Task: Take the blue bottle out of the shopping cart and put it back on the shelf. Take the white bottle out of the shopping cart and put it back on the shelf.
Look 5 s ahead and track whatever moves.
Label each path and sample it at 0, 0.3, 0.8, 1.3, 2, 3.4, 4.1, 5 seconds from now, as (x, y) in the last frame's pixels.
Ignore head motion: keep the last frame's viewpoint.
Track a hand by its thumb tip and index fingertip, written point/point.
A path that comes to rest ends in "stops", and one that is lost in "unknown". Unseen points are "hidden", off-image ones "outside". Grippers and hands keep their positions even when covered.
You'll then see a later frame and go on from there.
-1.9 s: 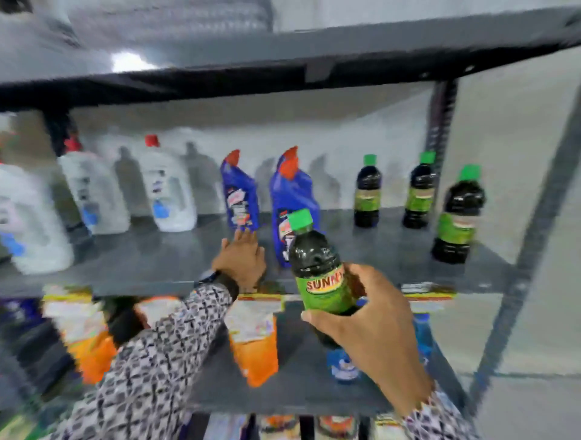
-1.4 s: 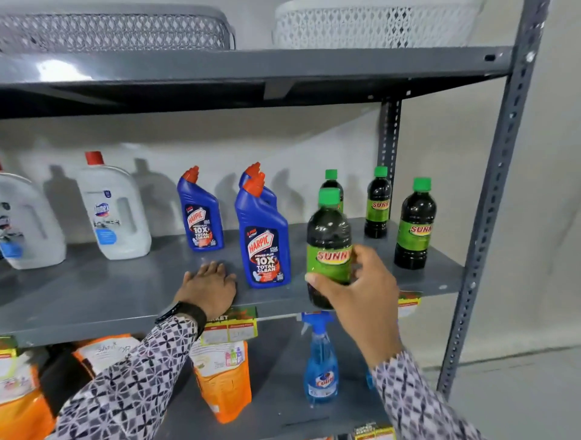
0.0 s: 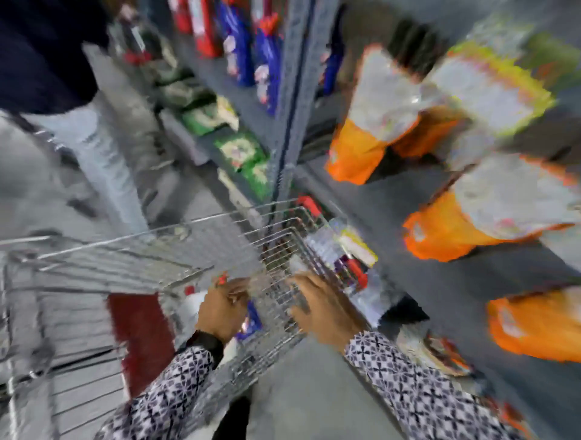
blue Harpic bottle: (247, 318) (247, 318) (236, 309) (257, 272) hidden outside stops
white Domex bottle: (195, 312) (195, 312) (195, 312) (195, 312) (195, 312) (195, 312) (195, 312) (216, 304)
left hand: (243, 297)/(250, 289) (219, 314)/(219, 317) (221, 314)/(227, 311) (238, 287)/(246, 274) unknown
right hand: (291, 308)/(288, 280) (253, 311)/(258, 305) (232, 321)/(246, 313) (261, 299)/(266, 283) unknown

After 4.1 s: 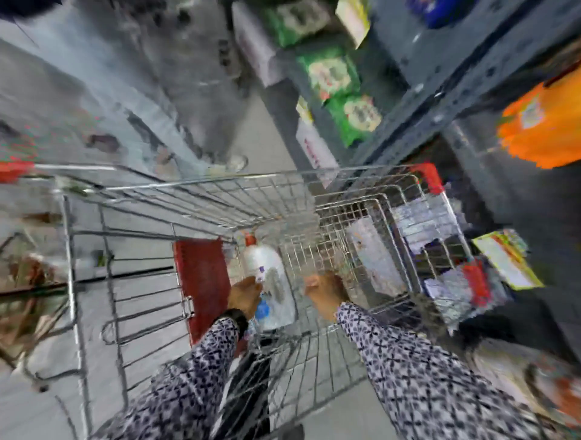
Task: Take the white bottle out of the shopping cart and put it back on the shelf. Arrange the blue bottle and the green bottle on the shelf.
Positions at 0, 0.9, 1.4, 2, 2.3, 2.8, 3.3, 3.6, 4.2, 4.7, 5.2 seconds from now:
white Domex bottle: (270, 284) (301, 283) hidden hidden hidden hidden hidden hidden hidden hidden hidden
left hand: (254, 292)/(253, 287) (285, 284)/(286, 280) unknown
right hand: (311, 290)/(305, 291) (320, 299)/(324, 296) unknown

